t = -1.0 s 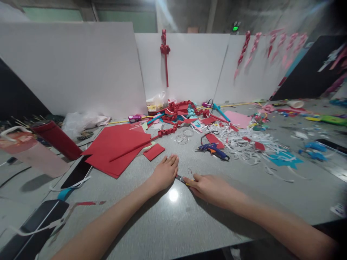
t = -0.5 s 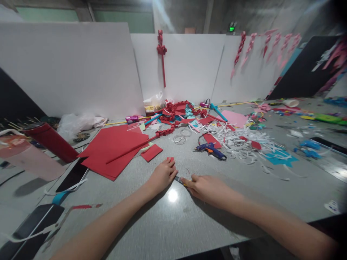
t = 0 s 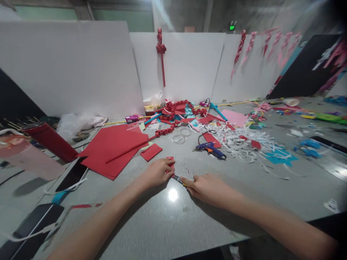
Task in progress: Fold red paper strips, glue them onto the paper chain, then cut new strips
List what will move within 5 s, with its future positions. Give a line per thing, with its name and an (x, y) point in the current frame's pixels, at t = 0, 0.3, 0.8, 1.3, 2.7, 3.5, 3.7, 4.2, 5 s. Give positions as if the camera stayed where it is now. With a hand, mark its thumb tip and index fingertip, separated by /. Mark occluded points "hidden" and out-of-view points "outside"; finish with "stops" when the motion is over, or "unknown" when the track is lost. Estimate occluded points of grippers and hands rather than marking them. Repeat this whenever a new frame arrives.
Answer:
yellow utility knife: (184, 183) (184, 184) (185, 184) (186, 183) (184, 173) (183, 173) (183, 173) (185, 174) (184, 171)
left hand: (174, 173)/(174, 178) (175, 173)/(176, 171) (174, 174)/(177, 163) (172, 175)/(177, 164) (172, 176)/(177, 165) (173, 175)/(178, 165) (174, 168)/(177, 164) (173, 170)/(176, 159) (173, 170)/(176, 159)
right hand: (190, 187)/(183, 180) (190, 187)/(183, 180) (191, 187)/(184, 181) (190, 185)/(183, 179) (186, 173)/(181, 169) (185, 174)/(181, 170) (185, 175)/(181, 170) (187, 176)/(183, 172) (185, 172)/(183, 169)

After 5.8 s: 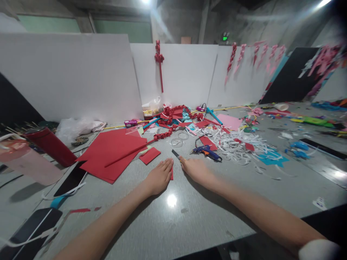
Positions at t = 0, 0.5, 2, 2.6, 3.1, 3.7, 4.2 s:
yellow utility knife: (182, 160) (186, 158) (194, 156) (232, 128) (244, 121) (186, 157) (188, 155)
narrow folded red paper strip: (171, 172) (170, 170) (162, 165) stops
left hand: (171, 173)/(174, 162) (172, 172)/(174, 162) (180, 173)/(180, 175) (174, 173)/(178, 171) (172, 174)/(177, 172) (168, 173)/(175, 172) (167, 169)/(172, 170)
right hand: (183, 164)/(181, 159) (188, 161)/(186, 151) (194, 156)/(191, 147) (226, 133)/(250, 118) (227, 128)/(231, 117) (192, 163)/(189, 159) (192, 160)/(190, 157)

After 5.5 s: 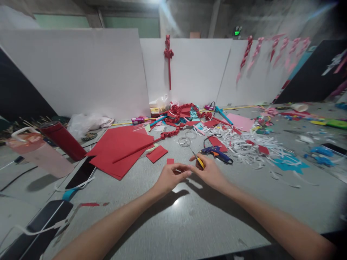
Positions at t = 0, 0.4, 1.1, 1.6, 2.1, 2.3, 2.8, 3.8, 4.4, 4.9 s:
yellow utility knife: (198, 160) (198, 160) (213, 147) (198, 150) (191, 157) (192, 157) (190, 159) (201, 159) stops
wide red paper rectangle: (157, 154) (157, 154) (157, 154) (157, 154) (159, 153) (159, 153) (158, 152) (182, 165) stops
left hand: (192, 172)/(191, 170) (192, 171)/(189, 177) unknown
right hand: (189, 165)/(191, 162) (189, 165)/(191, 163) (205, 148)/(206, 149) (195, 160)/(197, 145) (193, 165)/(190, 155) (193, 165)/(190, 155) (192, 167)/(189, 156) (192, 162)/(193, 165) (194, 160)/(191, 157) (193, 162)/(189, 159)

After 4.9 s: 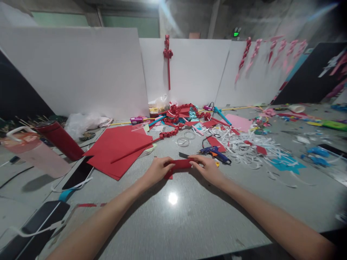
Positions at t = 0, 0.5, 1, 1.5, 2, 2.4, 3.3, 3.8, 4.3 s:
wide red paper rectangle: (181, 165) (182, 165) (183, 170) (184, 165) (184, 169) (183, 167) (184, 170) stops
left hand: (174, 164)/(176, 166) (176, 162)/(172, 167) (179, 166)/(176, 170) (182, 168)/(182, 163) (180, 165)/(178, 167) (181, 166)/(178, 167) (181, 170)/(184, 173) stops
right hand: (192, 162)/(188, 159) (192, 160)/(192, 164) (184, 181)/(182, 160) (187, 172)/(182, 163) (185, 172)/(184, 165) (188, 165)/(187, 166) (189, 165)/(187, 169) stops

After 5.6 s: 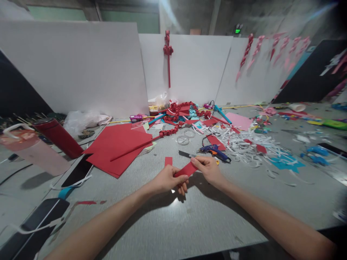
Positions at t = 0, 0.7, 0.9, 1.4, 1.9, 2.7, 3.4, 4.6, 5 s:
yellow utility knife: (199, 158) (199, 158) (199, 158) (199, 158) (199, 158) (197, 158) (199, 154) (194, 175) (192, 178)
wide red paper rectangle: (185, 171) (187, 162) (187, 161) (186, 164) (188, 169) (175, 165) (180, 166) (174, 160) (177, 163)
left hand: (192, 176)/(187, 184) (191, 171)/(188, 179) (191, 170)/(189, 179) (192, 173)/(189, 181) (189, 169)/(189, 177) (172, 163)/(175, 153) (173, 171)/(185, 166) (169, 167)/(176, 163) (179, 163)/(181, 161)
right hand: (192, 159)/(199, 170) (185, 167)/(188, 175) (185, 165)/(189, 176) (195, 153)/(195, 168) (194, 155)/(197, 172) (199, 161)/(201, 160) (199, 157)/(201, 156) (197, 179)/(190, 171) (193, 181)/(185, 172)

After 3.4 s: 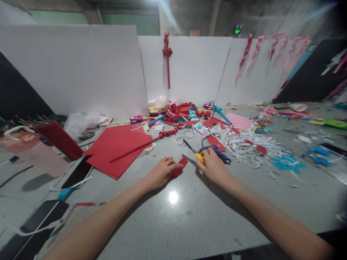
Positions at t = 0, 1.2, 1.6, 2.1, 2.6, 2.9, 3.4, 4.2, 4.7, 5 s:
yellow utility knife: (198, 155) (193, 176) (191, 179) (190, 177) (190, 177) (187, 180) (189, 179) (189, 172) (186, 167) (187, 168)
wide red paper rectangle: (179, 167) (173, 161) (176, 164) (177, 164) (177, 165) (177, 167) (177, 167) (177, 166) stops
left hand: (173, 172)/(184, 167) (168, 168)/(175, 164) (178, 164)/(181, 162) (179, 165)/(178, 155) (179, 165)/(178, 156) (179, 166)/(182, 161) (179, 166)/(180, 157) (180, 167)/(180, 158) (180, 168)/(179, 155) (179, 167)/(176, 156)
right hand: (199, 158)/(201, 157) (197, 180)/(189, 172) (193, 182)/(184, 173) (193, 182)/(187, 175) (191, 178)/(185, 172) (190, 183)/(182, 173) (194, 182)/(188, 175) (192, 174)/(189, 170) (188, 168)/(185, 163) (188, 169)/(186, 165)

